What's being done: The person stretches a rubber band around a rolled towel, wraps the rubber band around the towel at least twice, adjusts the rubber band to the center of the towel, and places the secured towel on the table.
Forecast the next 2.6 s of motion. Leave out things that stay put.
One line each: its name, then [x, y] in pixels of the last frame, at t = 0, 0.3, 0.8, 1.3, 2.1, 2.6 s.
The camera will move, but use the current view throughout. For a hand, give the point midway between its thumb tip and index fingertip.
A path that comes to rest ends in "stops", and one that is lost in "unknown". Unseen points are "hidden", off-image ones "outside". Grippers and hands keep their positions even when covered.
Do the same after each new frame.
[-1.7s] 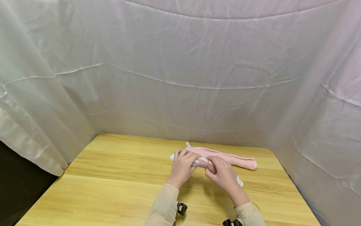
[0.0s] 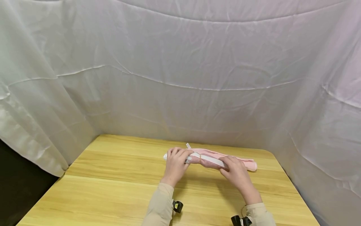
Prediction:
rolled mauve towel with white trim: [202, 160] [203, 160] [202, 158] [200, 156] [186, 154] [176, 155]
thin tan rubber band: [200, 159] [200, 159] [200, 157] [198, 156] [184, 153] [174, 153]
left hand: [194, 156] [192, 156] [188, 155] [185, 152] [170, 149] [160, 151]
right hand: [221, 165] [222, 163] [223, 162] [220, 161] [207, 158] [197, 157]

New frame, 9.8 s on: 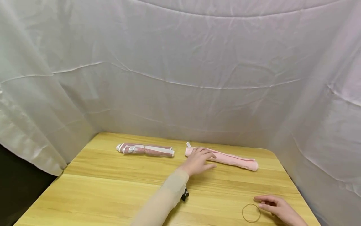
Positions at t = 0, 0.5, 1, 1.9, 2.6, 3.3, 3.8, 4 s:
thin tan rubber band: [251, 213] [251, 213] [252, 215] [253, 216] [258, 207] [268, 200] [276, 198] [277, 198]
left hand: [217, 162] [224, 158] [225, 159] [231, 158] [233, 158] [236, 155] stops
right hand: [258, 201] [256, 206] [257, 210] [257, 211] [263, 199] [275, 191] [279, 190] [281, 190]

